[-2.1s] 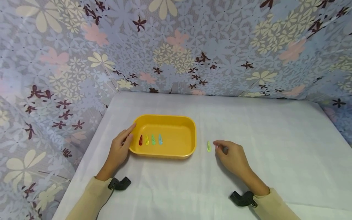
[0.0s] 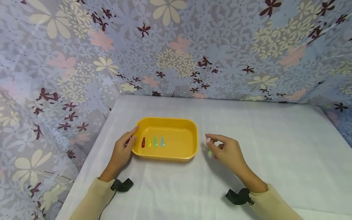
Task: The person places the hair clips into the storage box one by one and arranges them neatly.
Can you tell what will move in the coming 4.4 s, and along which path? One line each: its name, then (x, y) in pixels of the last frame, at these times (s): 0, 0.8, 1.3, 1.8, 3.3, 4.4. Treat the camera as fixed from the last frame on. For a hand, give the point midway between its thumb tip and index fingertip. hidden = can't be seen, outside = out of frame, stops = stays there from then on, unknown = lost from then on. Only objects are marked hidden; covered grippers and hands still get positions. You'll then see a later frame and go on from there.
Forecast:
pink hair clip: (207, 140) (175, 134) (168, 137) (168, 141) stops
right hand: (210, 139) (177, 134) (171, 136) (172, 140) (216, 141) (213, 147)

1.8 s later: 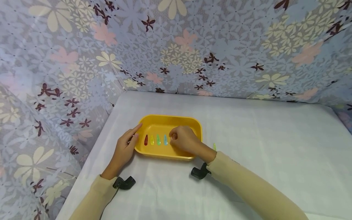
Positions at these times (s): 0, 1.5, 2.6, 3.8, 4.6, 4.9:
lime green hair clip: (215, 147) (215, 147) (215, 148) (216, 146) (191, 131) (180, 132)
right hand: (175, 138) (221, 141) (217, 147) (218, 146) (193, 131) (181, 133)

